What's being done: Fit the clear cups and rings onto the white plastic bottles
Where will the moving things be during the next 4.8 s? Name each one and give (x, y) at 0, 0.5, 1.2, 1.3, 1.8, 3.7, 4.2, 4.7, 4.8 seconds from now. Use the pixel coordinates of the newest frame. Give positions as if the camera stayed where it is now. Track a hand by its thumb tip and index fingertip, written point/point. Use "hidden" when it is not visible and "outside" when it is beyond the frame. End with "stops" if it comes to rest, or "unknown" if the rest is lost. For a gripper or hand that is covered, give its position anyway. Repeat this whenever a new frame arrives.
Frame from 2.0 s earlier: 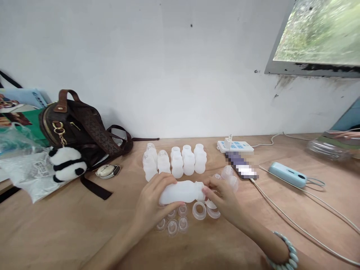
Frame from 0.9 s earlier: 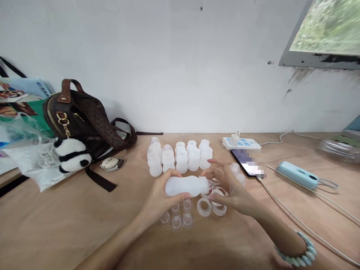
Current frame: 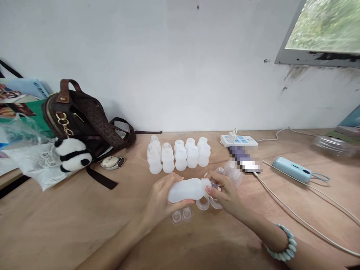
white plastic bottle: (186, 190) (182, 182) (173, 172) (174, 172) (182, 184) (168, 170) (168, 166) (169, 161) (169, 161)
screw ring with clear nipple: (207, 187) (201, 178) (192, 165) (193, 166) (203, 180) (167, 159) (167, 157) (168, 152) (168, 151)
clear plastic cup cap: (231, 167) (229, 167) (218, 159) (215, 163) (212, 179) (167, 155) (167, 152) (168, 148) (168, 147)
left hand: (192, 200)/(183, 184) (186, 189)/(177, 176) (177, 176)/(169, 170) (178, 177)/(170, 171) (186, 189)/(177, 181) (157, 188)/(166, 193) (158, 188)/(174, 186) (161, 182)/(177, 174) (160, 182)/(176, 174)
right hand: (202, 185)/(209, 191) (223, 162)/(219, 163) (228, 158)/(224, 152) (224, 163)/(220, 157) (212, 186)/(212, 172) (211, 177)/(206, 179) (213, 178)/(208, 180) stops

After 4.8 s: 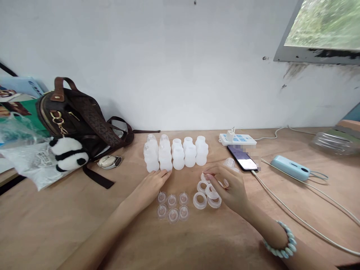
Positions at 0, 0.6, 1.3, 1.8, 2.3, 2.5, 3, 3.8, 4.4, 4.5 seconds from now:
translucent screw ring: (211, 191) (211, 191) (212, 188) (192, 192) (190, 187) (192, 190) (190, 192) (192, 196) (203, 182) (203, 182)
clear silicone nipple: (161, 197) (161, 197) (163, 189) (187, 191) (188, 187) (193, 190) (194, 193) (198, 196) (210, 183) (210, 183)
left hand: (158, 181)/(174, 173) (157, 179)/(174, 173) (166, 191)/(170, 189) (194, 199)/(192, 179) (194, 195)/(191, 178) (197, 200)/(191, 178) (198, 203)/(193, 187) (195, 203)/(188, 182) (180, 155)/(182, 156) (181, 156)/(184, 157)
right hand: (210, 175)/(206, 178) (209, 174)/(204, 177) (209, 190)/(205, 181) (192, 200)/(185, 183) (196, 189)/(196, 188) (198, 189)/(199, 192) (199, 189)/(199, 194) (190, 204)/(186, 184) (200, 189)/(198, 173) (200, 188)/(199, 172)

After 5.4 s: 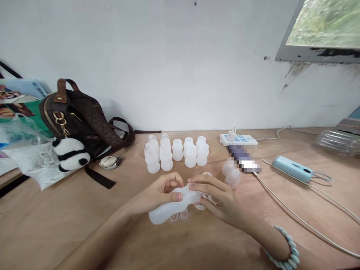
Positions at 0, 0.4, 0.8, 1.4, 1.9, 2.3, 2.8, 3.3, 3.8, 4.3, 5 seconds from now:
white plastic bottle: (169, 208) (170, 206) (174, 199) (179, 199) (181, 201) (186, 200) (183, 183) (178, 178) (176, 176) (178, 181) (183, 177)
translucent screw ring: (191, 195) (192, 195) (194, 190) (199, 194) (201, 195) (202, 193) (201, 178) (196, 174) (195, 170) (197, 178) (194, 172)
clear silicone nipple: (198, 195) (199, 193) (201, 188) (205, 192) (208, 195) (208, 186) (209, 177) (203, 172) (202, 168) (205, 177) (198, 170)
clear plastic cup cap: (229, 167) (229, 167) (229, 167) (229, 167) (229, 167) (229, 167) (232, 161) (233, 157) (211, 167) (207, 178) (198, 170)
left hand: (185, 196)/(182, 191) (185, 212)/(185, 191) (186, 209)/(186, 186) (188, 207)/(186, 187) (190, 207)/(188, 189) (192, 211)/(191, 197) (189, 192)/(184, 176) (185, 186)/(180, 171) (182, 182)/(179, 171) (184, 187)/(181, 178) (185, 186)/(184, 176)
right hand: (199, 196)/(188, 189) (191, 208)/(187, 188) (194, 206)/(192, 174) (199, 186)/(195, 177) (199, 195)/(195, 185) (197, 188)/(204, 192) (213, 167)/(211, 166) (234, 153)/(238, 158) (217, 173)/(210, 159) (207, 183)/(202, 169) (203, 179)/(201, 163)

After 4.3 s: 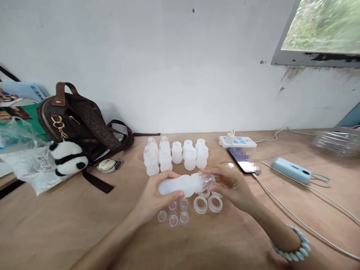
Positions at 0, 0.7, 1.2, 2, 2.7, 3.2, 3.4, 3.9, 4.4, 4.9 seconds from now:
white plastic bottle: (178, 185) (183, 181) (181, 176) (180, 163) stops
translucent screw ring: (197, 182) (194, 175) (181, 166) (179, 154) stops
translucent screw ring: (204, 193) (204, 193) (204, 193) (204, 193) (204, 193) (203, 191) (201, 181) (189, 194) (190, 191) (193, 195)
clear silicone nipple: (205, 181) (198, 174) (180, 160) (179, 150) stops
clear silicone nipple: (173, 205) (173, 205) (173, 205) (173, 205) (173, 205) (172, 199) (176, 186) (186, 193) (189, 191) (196, 195)
clear plastic cup cap: (207, 181) (198, 174) (180, 161) (179, 151) stops
left hand: (184, 191)/(181, 182) (185, 190)/(184, 179) (181, 185)/(180, 180) (179, 184)/(186, 176) (172, 197)/(182, 193) (173, 203)/(175, 198) (177, 191)/(177, 185) (191, 201)/(189, 185) (193, 202)/(190, 182) (199, 208)/(196, 187)
right hand: (207, 187)/(202, 173) (203, 182)/(201, 166) (206, 179)/(202, 168) (213, 174)/(208, 168) (210, 179)/(201, 180) (207, 192)/(199, 190) (206, 182)/(198, 178) (194, 202)/(190, 193) (199, 192)/(192, 191) (202, 192)/(200, 197)

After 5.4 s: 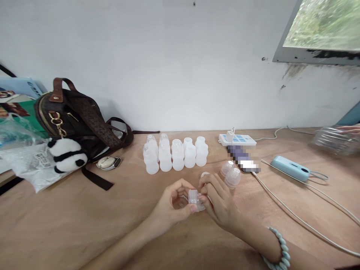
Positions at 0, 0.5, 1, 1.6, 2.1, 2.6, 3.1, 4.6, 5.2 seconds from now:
white plastic bottle: (177, 144) (177, 144) (177, 144) (177, 144) (177, 125) (182, 180) (182, 171) (178, 187) (177, 190)
translucent screw ring: (193, 197) (190, 198) (188, 193) (205, 180) (209, 178) (210, 176) (205, 175) (196, 179) (195, 183)
clear silicone nipple: (199, 197) (198, 199) (196, 194) (213, 182) (216, 179) (216, 177) (211, 177) (204, 177) (204, 181)
left hand: (201, 207)/(195, 195) (194, 212)/(189, 193) (194, 204)/(190, 191) (173, 139)/(182, 134) (173, 127)/(175, 117) (178, 181)/(182, 172) (184, 183)/(185, 167) (183, 187)/(182, 185) (184, 187)/(182, 191)
right hand: (203, 193)/(201, 200) (206, 192)/(203, 204) (194, 201)/(193, 190) (201, 188)/(204, 172) (203, 185)/(207, 170) (203, 183)/(207, 168) (202, 181)/(202, 168) (202, 193)/(198, 170) (199, 197)/(194, 172)

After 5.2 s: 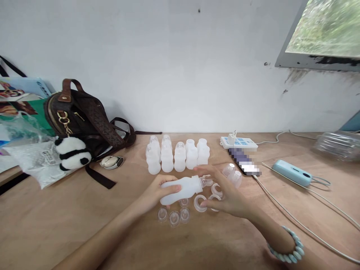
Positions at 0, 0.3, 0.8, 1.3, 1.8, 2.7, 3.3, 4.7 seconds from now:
white plastic bottle: (179, 190) (184, 194) (185, 192) (181, 185) (180, 185) (182, 182) (181, 173) (179, 157)
translucent screw ring: (197, 184) (202, 190) (202, 188) (196, 180) (197, 179) (198, 177) (181, 162) (179, 149)
clear silicone nipple: (205, 182) (209, 190) (206, 184) (204, 179) (204, 177) (205, 176) (181, 156) (180, 144)
clear plastic cup cap: (235, 178) (235, 178) (235, 178) (233, 178) (210, 175) (205, 177) (181, 157) (179, 145)
left hand: (185, 188)/(184, 192) (190, 200)/(188, 191) (188, 199)/(187, 181) (184, 191)/(182, 176) (184, 192)/(182, 176) (184, 191)/(183, 178) (178, 179)/(177, 176) (181, 174)/(187, 171)
right hand: (200, 198)/(196, 173) (199, 189)/(201, 189) (201, 183)/(202, 187) (231, 174)/(242, 175) (216, 177)/(210, 169) (203, 181)/(200, 170) (203, 180)/(202, 169) (214, 171)/(211, 172)

